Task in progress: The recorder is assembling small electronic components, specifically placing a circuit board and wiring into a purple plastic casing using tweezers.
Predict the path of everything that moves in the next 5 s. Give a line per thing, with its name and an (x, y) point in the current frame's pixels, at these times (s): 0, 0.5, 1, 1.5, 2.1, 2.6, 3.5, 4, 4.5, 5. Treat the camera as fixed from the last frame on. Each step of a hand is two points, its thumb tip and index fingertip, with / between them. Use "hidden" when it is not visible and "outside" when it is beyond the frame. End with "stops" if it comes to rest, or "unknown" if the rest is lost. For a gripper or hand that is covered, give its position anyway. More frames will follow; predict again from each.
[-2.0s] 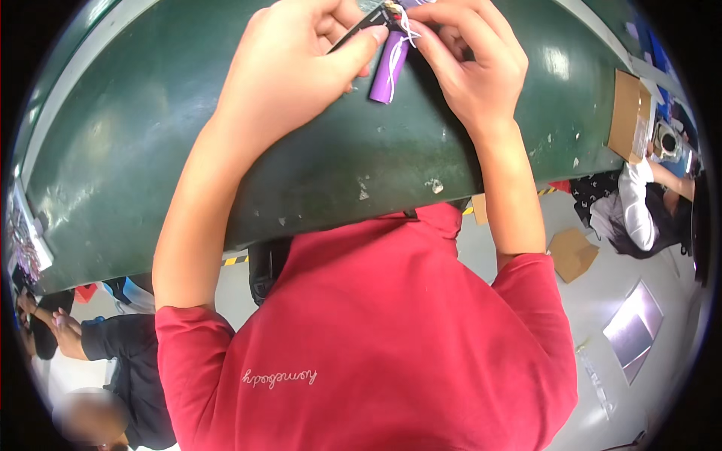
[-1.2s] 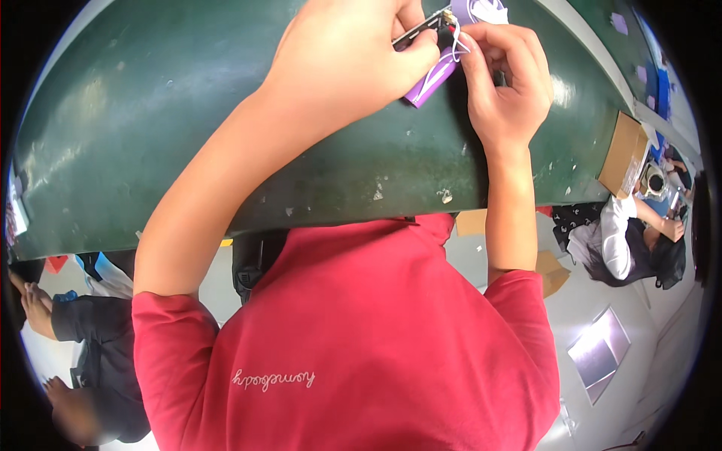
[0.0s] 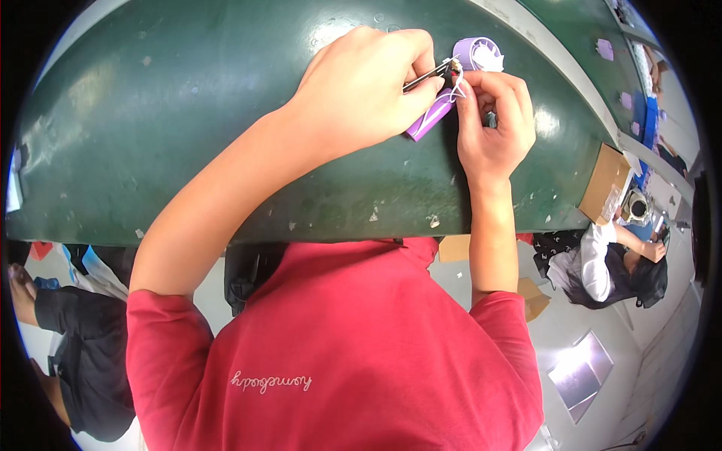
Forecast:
black circuit board with wired purple battery: (432, 77) (422, 89) (421, 87) (420, 88) (418, 85) (420, 83) (428, 73) (431, 70) (435, 71) (436, 53)
left hand: (427, 84)/(402, 81) (432, 104)/(403, 92) (427, 101)/(398, 88) (425, 100)/(397, 88) (418, 88)/(398, 86) (417, 87)/(396, 87) (428, 78)/(435, 58) (433, 76)/(441, 61) (439, 80)/(446, 67) (418, 53)/(427, 34)
right hand: (454, 80)/(465, 74) (446, 91)/(457, 85) (444, 91)/(455, 83) (442, 91)/(452, 84) (442, 89)/(454, 83) (443, 88)/(455, 82) (449, 83)/(460, 74) (455, 79)/(464, 74) (456, 78)/(466, 73) (492, 78)/(500, 77)

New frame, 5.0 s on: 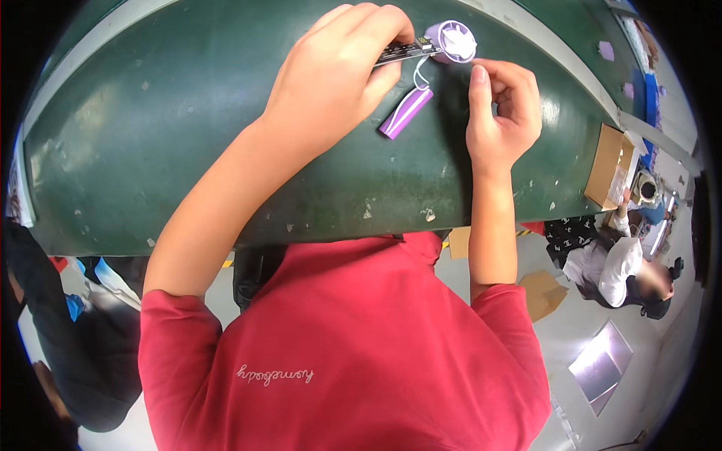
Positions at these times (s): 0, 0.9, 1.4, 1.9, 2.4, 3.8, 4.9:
black circuit board with wired purple battery: (406, 51) (413, 84) (406, 82) (400, 78) (385, 77) (349, 48) (409, 25)
purple fan casing with white blades: (451, 42) (451, 42) (451, 42) (451, 42) (451, 42) (466, 53) (495, 90)
purple fan casing with white blades: hidden hidden hidden outside (585, 44) (579, 171) (579, 171)
purple fan casing with white blades: (573, 2) (573, 2) (573, 2) (589, 28) (599, 49) (583, 106) hidden
left hand: (390, 53)/(393, 33) (397, 89)/(396, 77) (392, 85)/(389, 74) (386, 83)/(388, 68) (377, 81)/(378, 70) (360, 49)/(347, 44) (408, 34)/(389, 27)
right hand: (469, 67)/(477, 65) (479, 60)/(491, 47) outside outside (563, 33)/(574, 33) (455, 41)/(438, 33) (476, 55)/(483, 107)

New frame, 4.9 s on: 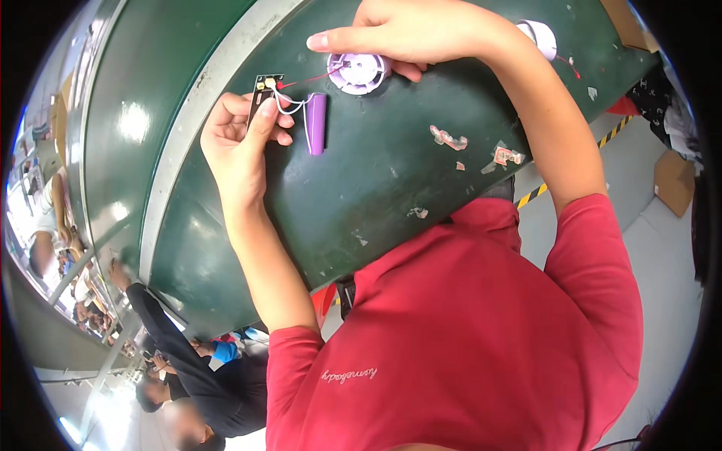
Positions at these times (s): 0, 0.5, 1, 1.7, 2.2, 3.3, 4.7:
black circuit board with wired purple battery: (265, 96) (268, 98) (265, 125) (268, 126) (261, 104) (279, 96) (285, 89)
purple fan casing with white blades: (358, 68) (359, 71) (328, 79) (330, 78) (313, 47) (335, 32) (402, 82)
left hand: (272, 103)/(258, 114) (274, 104)/(261, 114) (276, 135)/(248, 136) (275, 140)/(248, 137) (268, 110)/(252, 115) (287, 86)/(273, 90) (286, 80)/(272, 94)
right hand: (321, 55)/(397, 70) (316, 43)/(400, 72) (296, 82)/(350, 61) (303, 99)/(356, 60) (306, 75)/(312, 33) (336, 58)/(308, 8) (410, 102)/(381, 81)

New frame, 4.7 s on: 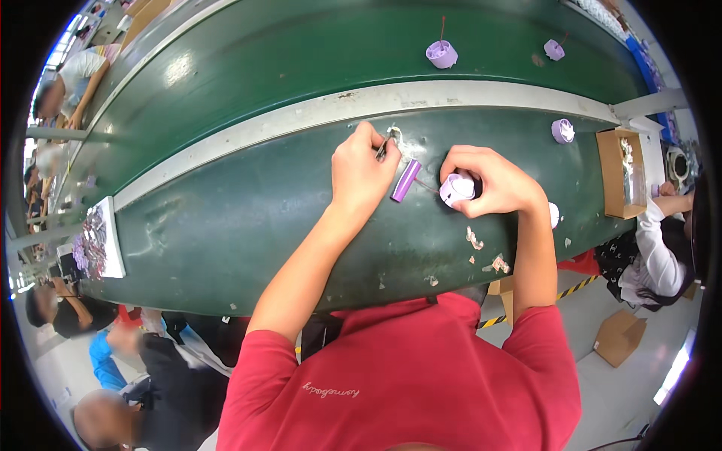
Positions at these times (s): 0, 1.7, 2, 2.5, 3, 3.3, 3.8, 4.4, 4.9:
black circuit board with wired purple battery: (386, 147) (402, 155) (396, 155) (399, 143) (400, 145) (403, 145) (407, 146) (412, 143) (402, 143)
purple fan casing with white blades: (458, 189) (186, 188) stops
purple fan casing with white blades: (441, 53) (458, 107) (451, 116) (449, 132) stops
left hand: (390, 142)/(376, 144) (410, 155)/(397, 152) (404, 151)/(389, 150) (404, 144)/(389, 145) (407, 144)/(390, 148) (408, 146)/(392, 149) (407, 148)/(394, 148) (407, 150)/(396, 144) (403, 146)/(393, 135)
right hand: (463, 204)/(451, 182) (452, 132)/(443, 109) (432, 137)/(433, 130) (424, 137)/(425, 128) (424, 143)/(423, 129) (422, 143)/(433, 133) (427, 138)/(432, 127) (425, 138)/(429, 121) (422, 139)/(422, 113)

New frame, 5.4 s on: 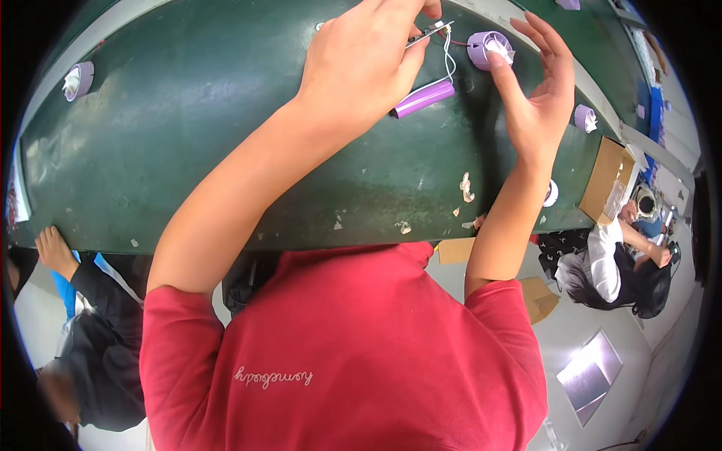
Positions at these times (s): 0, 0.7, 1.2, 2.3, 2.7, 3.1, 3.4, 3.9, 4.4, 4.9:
black circuit board with wired purple battery: (426, 35) (427, 38) (424, 36) (443, 49) (443, 50) (439, 48) (440, 52) (434, 46) stops
left hand: (419, 39)/(426, 10) (419, 39)/(427, 13) (419, 38)/(427, 13) (437, 49)/(446, 28) (440, 52)/(448, 24) (436, 50)/(425, 36) (436, 54)/(427, 42) (431, 48)/(422, 38) stops
right hand: (488, 54)/(526, 16) (477, 85)/(513, 24) unknown

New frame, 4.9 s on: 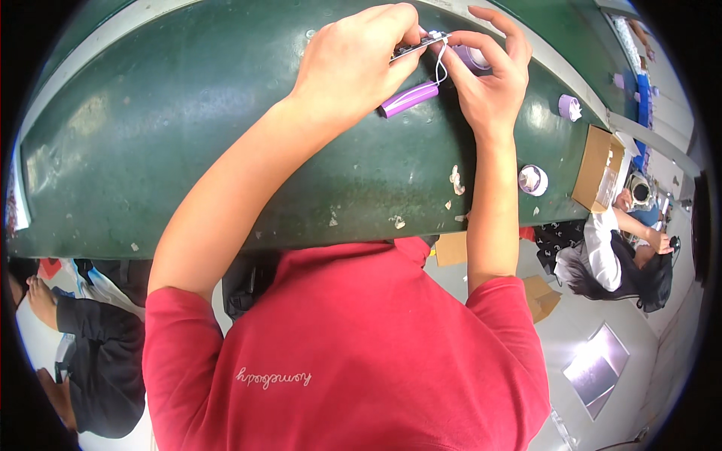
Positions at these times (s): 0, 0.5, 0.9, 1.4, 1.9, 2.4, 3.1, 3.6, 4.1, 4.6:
black circuit board with wired purple battery: (419, 47) (423, 39) (451, 71) (419, 36) (405, 19) (377, 16) (380, 17) (374, 22) (383, 23) (392, 19)
purple fan casing with white blades: (474, 55) (489, 49) (468, 33) (56, 137) stops
purple fan casing with white blades: hidden hidden outside outside outside (462, 34) (464, 39) stops
left hand: (422, 47)/(408, 38) (406, 43)/(403, 32) (432, 76)/(432, 58) (421, 37)/(403, 22) (417, 19)/(395, 16) (390, 15)/(365, 9) (387, 19)/(377, 9) (397, 22)/(382, 15) (400, 21)/(390, 16) (399, 23)/(388, 20)
right hand: (440, 47)/(455, 38) (464, 64)/(493, 26) (474, 74)/(489, 26) outside outside (452, 44)/(457, 19) (428, 24)/(438, 10) stops

